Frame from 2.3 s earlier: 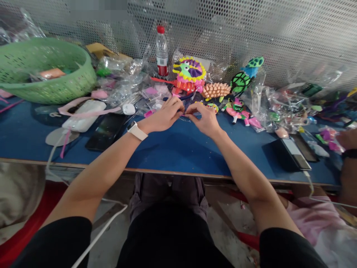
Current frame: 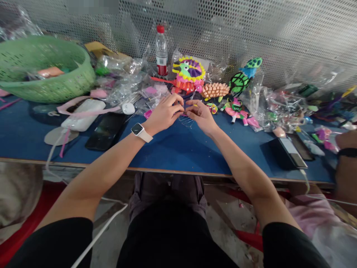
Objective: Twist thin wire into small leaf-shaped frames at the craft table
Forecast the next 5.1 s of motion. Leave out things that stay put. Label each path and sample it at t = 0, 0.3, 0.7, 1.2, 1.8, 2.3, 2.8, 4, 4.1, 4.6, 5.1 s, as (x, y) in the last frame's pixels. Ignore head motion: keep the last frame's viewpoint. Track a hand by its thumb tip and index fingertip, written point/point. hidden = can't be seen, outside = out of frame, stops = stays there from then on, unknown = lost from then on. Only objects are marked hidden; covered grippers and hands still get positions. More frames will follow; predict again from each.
leaf-shaped wire frame: (186, 121) (186, 121) (189, 122) (194, 127) (194, 127) (193, 126) (189, 123) (187, 119) stops
left hand: (182, 112)/(183, 113) (182, 111)/(183, 113) (182, 113)/(184, 117) (185, 118)/(190, 120) (187, 120)/(189, 125) (185, 118)/(190, 121) (184, 115)/(188, 117) (182, 114)/(183, 115) stops
right hand: (183, 112)/(184, 104) (182, 112)/(184, 105) (181, 114)/(185, 106) (183, 117)/(187, 111) (184, 121)/(186, 113) (182, 118)/(187, 110) (179, 116)/(188, 107) (182, 113)/(187, 108) (182, 113)/(187, 108) (185, 110)/(191, 107) (183, 113)/(190, 108)

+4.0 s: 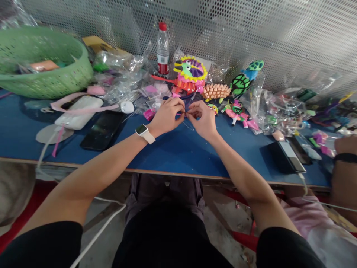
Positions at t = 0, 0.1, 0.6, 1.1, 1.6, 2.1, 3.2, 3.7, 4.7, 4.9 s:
leaf-shaped wire frame: (187, 121) (188, 121) (189, 119) (189, 120) (190, 121) (190, 120) (190, 119) (190, 113) (188, 105) (188, 104)
left hand: (183, 114)/(184, 116) (182, 114)/(184, 116) (183, 111)/(185, 115) (183, 113)/(185, 116) (183, 114)/(186, 117) (185, 115)/(186, 119) (190, 111)/(185, 115) (191, 110)/(187, 111) (190, 112)/(185, 107) (190, 111)/(185, 107)
right hand: (182, 114)/(188, 109) (183, 113)/(188, 109) (186, 111)/(193, 109) (184, 114)/(191, 109) (184, 114)/(194, 107) (186, 116)/(194, 110) (187, 113)/(191, 108) (191, 110)/(190, 109) stops

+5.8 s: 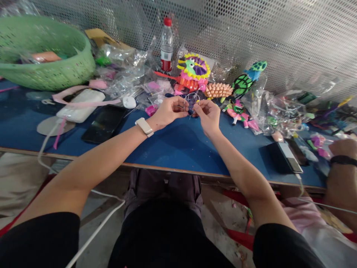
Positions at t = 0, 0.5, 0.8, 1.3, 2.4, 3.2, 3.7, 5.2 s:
leaf-shaped wire frame: (192, 103) (191, 103) (192, 103) (190, 103) (189, 107) (189, 112) (189, 115) (189, 116)
left hand: (192, 117)/(186, 108) (193, 116)/(187, 108) (193, 110)/(185, 108) (191, 107)/(185, 107) (191, 105)/(187, 106) (187, 109)/(191, 106) (187, 109)/(189, 109) (186, 112)/(188, 113)
right hand: (193, 104)/(196, 106) (193, 104)/(196, 106) (192, 104)/(195, 107) (191, 106)/(194, 108) (188, 108)/(191, 106) (190, 107)/(190, 108) (190, 109)/(191, 108) (187, 112)/(188, 115)

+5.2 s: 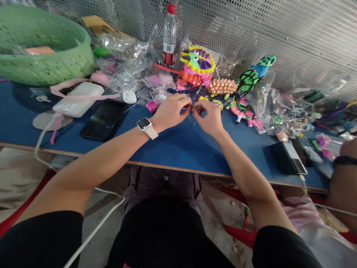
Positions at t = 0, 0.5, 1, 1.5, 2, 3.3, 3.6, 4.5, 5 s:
leaf-shaped wire frame: (191, 112) (191, 110) (190, 109) (189, 109) (192, 109) (195, 106) stops
left hand: (188, 108)/(190, 110) (189, 108)/(189, 111) (193, 108)/(188, 111) (189, 109)/(188, 112) (189, 111)/(189, 112) (192, 107)/(188, 109) (194, 106)/(188, 108) (197, 107)/(189, 109) (195, 104)/(190, 107)
right hand: (190, 108)/(191, 111) (190, 109)/(188, 112) (190, 108)/(188, 109) (188, 109)/(188, 110) (188, 110)/(192, 105) (190, 107)/(192, 103) (190, 106)/(192, 104) (190, 108)/(193, 108) (192, 105)/(194, 107)

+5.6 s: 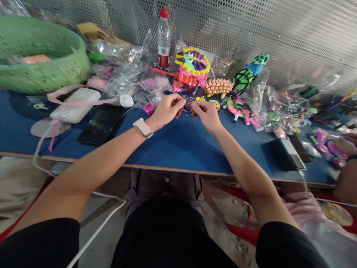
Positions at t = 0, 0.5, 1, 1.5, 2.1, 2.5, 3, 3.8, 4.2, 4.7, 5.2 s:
leaf-shaped wire frame: (189, 106) (189, 107) (190, 107) (190, 105) (190, 105) (191, 105) (191, 104) (189, 106) (187, 109) (187, 126) (188, 128)
small clear bag of dark clay: hidden hidden hidden hidden hidden hidden hidden hidden hidden (166, 110) (164, 87)
left hand: (191, 100)/(182, 109) (194, 106)/(186, 109) (195, 107)/(186, 109) (194, 118)/(185, 109) (192, 115)/(187, 111) (193, 118)/(187, 107) (193, 117)/(186, 107) (190, 108)/(185, 110) (184, 105)/(183, 106) (168, 115)/(166, 108) (166, 94)/(171, 85)
right hand: (192, 102)/(188, 110) (190, 104)/(188, 108) (190, 102)/(188, 107) (191, 102)/(189, 107) (191, 101)/(190, 107) (191, 100)/(190, 106) (192, 99)/(191, 106) (189, 101)/(190, 106) (186, 102)/(190, 104) (184, 120)/(186, 117) (188, 110)/(191, 112)

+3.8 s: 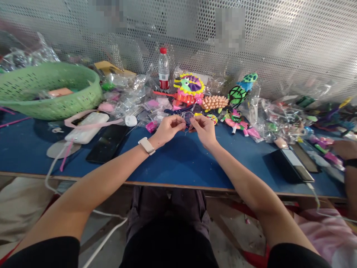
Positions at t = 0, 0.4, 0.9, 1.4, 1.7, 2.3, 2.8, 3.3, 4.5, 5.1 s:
leaf-shaped wire frame: (187, 123) (187, 125) (188, 140) stops
dark blue pliers: (180, 112) (180, 112) (180, 112) (180, 112) (180, 112) (180, 112) (180, 112) (176, 109) (194, 114) (183, 119)
small clear bag of dark clay: hidden hidden (168, 126) (165, 107) (184, 125) (167, 115) hidden hidden hidden hidden
short piece of thin wire: hidden hidden hidden hidden hidden hidden hidden (142, 85) (171, 105) (177, 107)
left hand: (189, 124)/(184, 126) (184, 121)/(183, 122) (170, 131)/(168, 124) (167, 113)/(172, 104) (185, 131)/(191, 121) (145, 110)/(148, 109) (142, 102)/(144, 100) (142, 82)/(141, 86) (171, 106)/(167, 106) (179, 108)/(172, 109)
right hand: (188, 118)/(190, 122) (185, 119)/(189, 120) (185, 135)/(187, 132) (188, 125)/(191, 126) (181, 125)/(185, 125) (165, 113)/(171, 115) (181, 122)/(183, 118) (184, 110)/(182, 107) (194, 115)/(196, 123) (189, 120)/(190, 128)

